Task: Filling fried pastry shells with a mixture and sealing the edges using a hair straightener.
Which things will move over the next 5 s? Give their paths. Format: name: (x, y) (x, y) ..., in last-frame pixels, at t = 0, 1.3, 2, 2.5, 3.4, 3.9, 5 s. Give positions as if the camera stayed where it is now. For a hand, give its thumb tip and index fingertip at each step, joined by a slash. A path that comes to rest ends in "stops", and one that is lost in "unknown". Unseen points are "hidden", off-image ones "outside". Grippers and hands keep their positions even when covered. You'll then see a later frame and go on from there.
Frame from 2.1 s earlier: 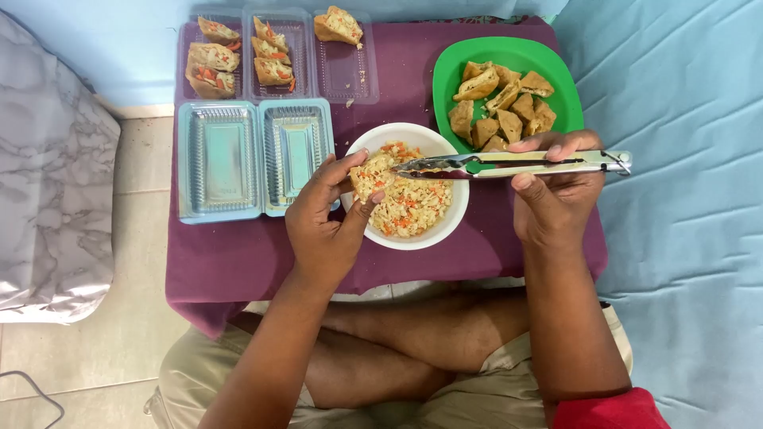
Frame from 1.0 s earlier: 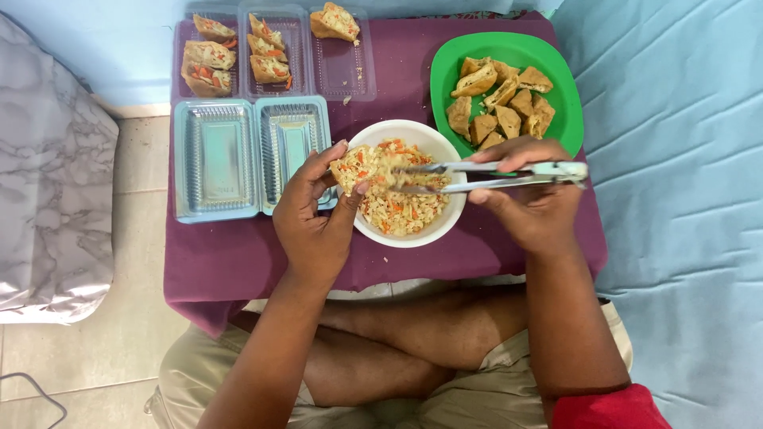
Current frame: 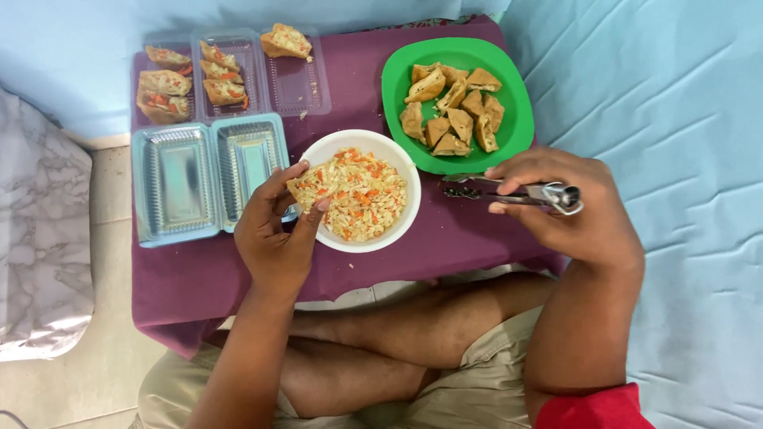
metal kitchen tongs: (513, 191) (470, 184) (427, 169) (432, 180) (424, 192) (441, 180) (448, 184)
right hand: (505, 214)/(506, 191) (449, 205)/(493, 185) (446, 167)/(472, 152) (439, 190)/(483, 170) (398, 217)/(422, 188) (430, 207)/(470, 165) (437, 205)/(474, 174)

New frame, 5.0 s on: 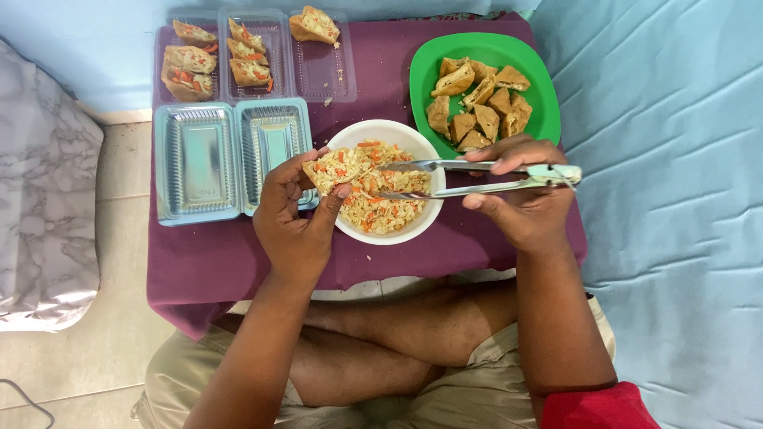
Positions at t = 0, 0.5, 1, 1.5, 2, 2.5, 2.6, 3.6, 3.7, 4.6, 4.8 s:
metal kitchen tongs: (477, 178) (473, 171) (498, 159) (469, 169) (472, 177) (500, 172) (458, 186) (452, 182) (444, 182) (423, 165) (423, 165)
stuffed fried pastry shell: (330, 170) (330, 170) (343, 176) (351, 186) (353, 187) (332, 172) (331, 170) (330, 168) (333, 167) (336, 161) (339, 162)
left hand: (348, 186)/(311, 155) (349, 186)/(312, 153) (362, 194)/(326, 159) (365, 198)/(337, 163) (365, 200)/(338, 162) (346, 184)/(314, 155) (346, 184)/(314, 154) (344, 182)/(309, 153) (347, 183)/(314, 152) (345, 178)/(316, 142) (348, 180)/(319, 143)
right hand: (465, 198)/(504, 169) (463, 183)/(502, 166) (514, 164)/(555, 152) (476, 178)/(522, 164) (475, 188)/(519, 175) (496, 182)/(542, 163) (438, 204)/(476, 176) (434, 205)/(465, 174) (425, 203)/(454, 176) (393, 196)/(410, 139) (391, 197)/(412, 144)

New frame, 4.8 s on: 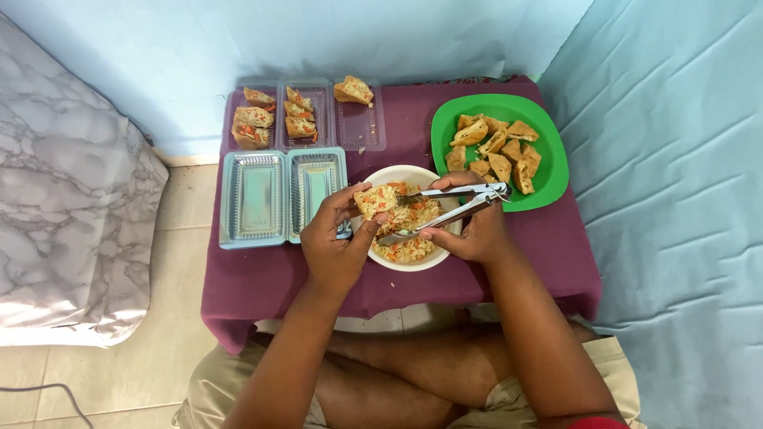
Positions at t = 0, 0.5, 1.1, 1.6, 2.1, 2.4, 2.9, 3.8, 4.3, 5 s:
metal kitchen tongs: (446, 205) (439, 208) (433, 202) (467, 198) (462, 204) (462, 200) (455, 183) (468, 179) (478, 181) (482, 170)
left hand: (383, 215)/(360, 184) (375, 210)/(349, 180) (372, 214)/(342, 185) (382, 219)/(349, 194) (388, 220)/(350, 195) (386, 220)/(351, 199) (384, 209)/(351, 190) (376, 204)/(349, 192) (377, 206)/(348, 190) (379, 204)/(349, 186)
right hand: (418, 232)/(437, 187) (415, 236)/(431, 191) (407, 233)/(427, 180) (445, 214)/(478, 169) (442, 220)/(474, 184) (442, 214)/(471, 179) (430, 203)/(461, 160) (443, 194)/(456, 168) (456, 200)/(472, 167) (460, 185)/(479, 160)

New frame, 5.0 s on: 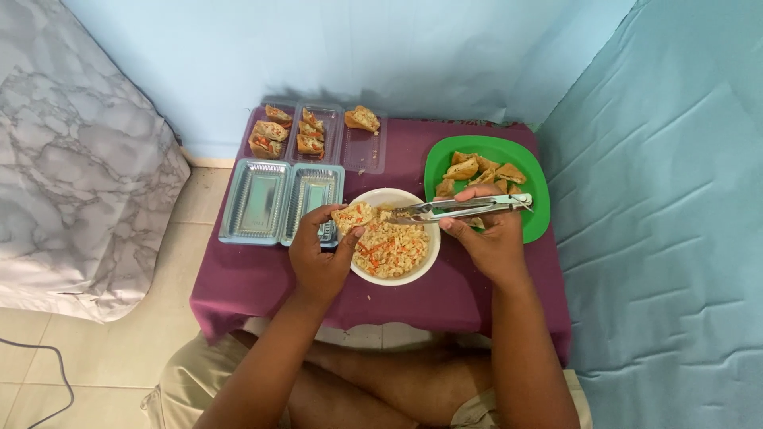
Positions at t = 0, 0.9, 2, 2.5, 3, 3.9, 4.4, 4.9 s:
metal kitchen tongs: (459, 209) (469, 200) (456, 205) (447, 208) (465, 202) (480, 200) (470, 206) (469, 207)
stuffed fried pastry shell: (353, 218) (363, 223) stops
left hand: (361, 227)/(336, 206) (372, 236)/(346, 211) (375, 244)/(350, 217) (373, 245)/(351, 221) (372, 244)/(348, 221) (375, 244)/(349, 219) stops
right hand: (437, 219)/(457, 199) (458, 202)/(480, 186) (460, 199)/(473, 193) (446, 202)/(461, 199) (463, 195)/(480, 194) (475, 196)/(495, 190) (461, 206)/(484, 195) (459, 209)/(482, 196)

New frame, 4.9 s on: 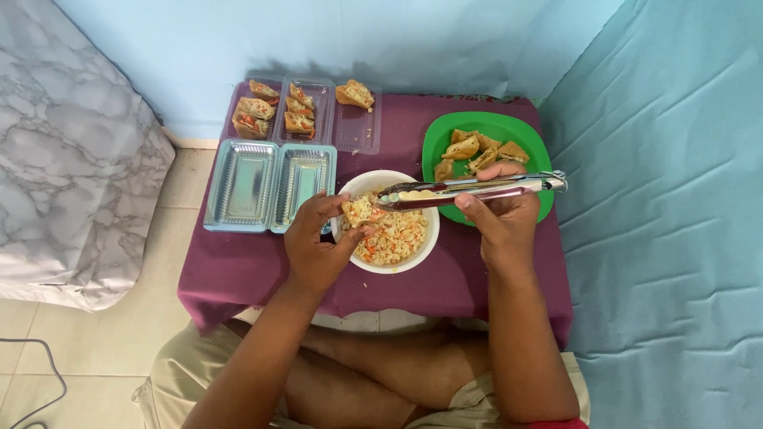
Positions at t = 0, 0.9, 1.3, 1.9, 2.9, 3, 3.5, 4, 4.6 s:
metal kitchen tongs: (471, 189) (448, 213) (430, 213) (462, 214) (489, 201) (484, 200) (459, 197) (454, 190) (438, 194)
left hand: (372, 227)/(345, 198) (367, 224)/(337, 196) (362, 220)/(330, 194) (359, 218)/(326, 193) (371, 225)/(340, 197) (375, 226)/(345, 197) (373, 227)/(345, 199) (368, 224)/(347, 201) (363, 224)/(346, 202)
right hand: (460, 192)/(484, 178) (426, 244)/(446, 193) (409, 229)/(424, 204) (433, 232)/(454, 199) (465, 213)/(496, 193) (463, 212)/(495, 193) (443, 209)/(472, 186) (457, 184)/(471, 177) (440, 188)/(454, 183)

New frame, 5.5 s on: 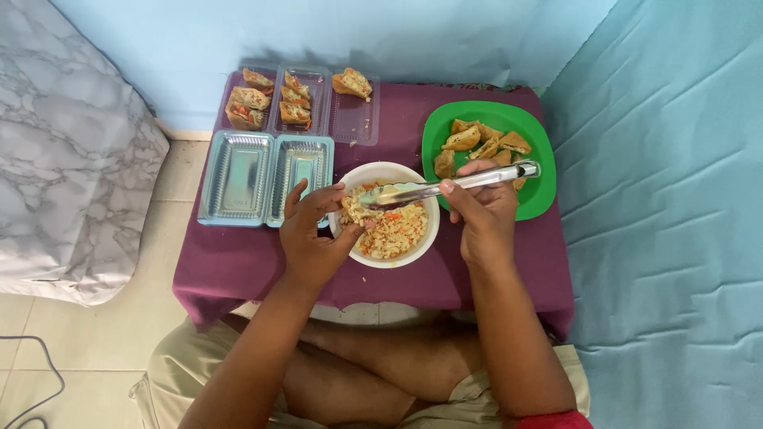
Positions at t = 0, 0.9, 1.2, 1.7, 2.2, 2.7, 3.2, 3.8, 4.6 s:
metal kitchen tongs: (451, 185) (449, 232) (473, 217) (452, 217) (415, 236) (400, 246) (394, 253) stops
right hand: (445, 182)/(462, 175) (423, 240)/(448, 232) (446, 224)/(471, 213) (418, 218)/(452, 215) (395, 234)/(410, 233) (393, 245)/(397, 242) (388, 250)/(390, 250) (398, 267)/(385, 256) (407, 269)/(387, 257)

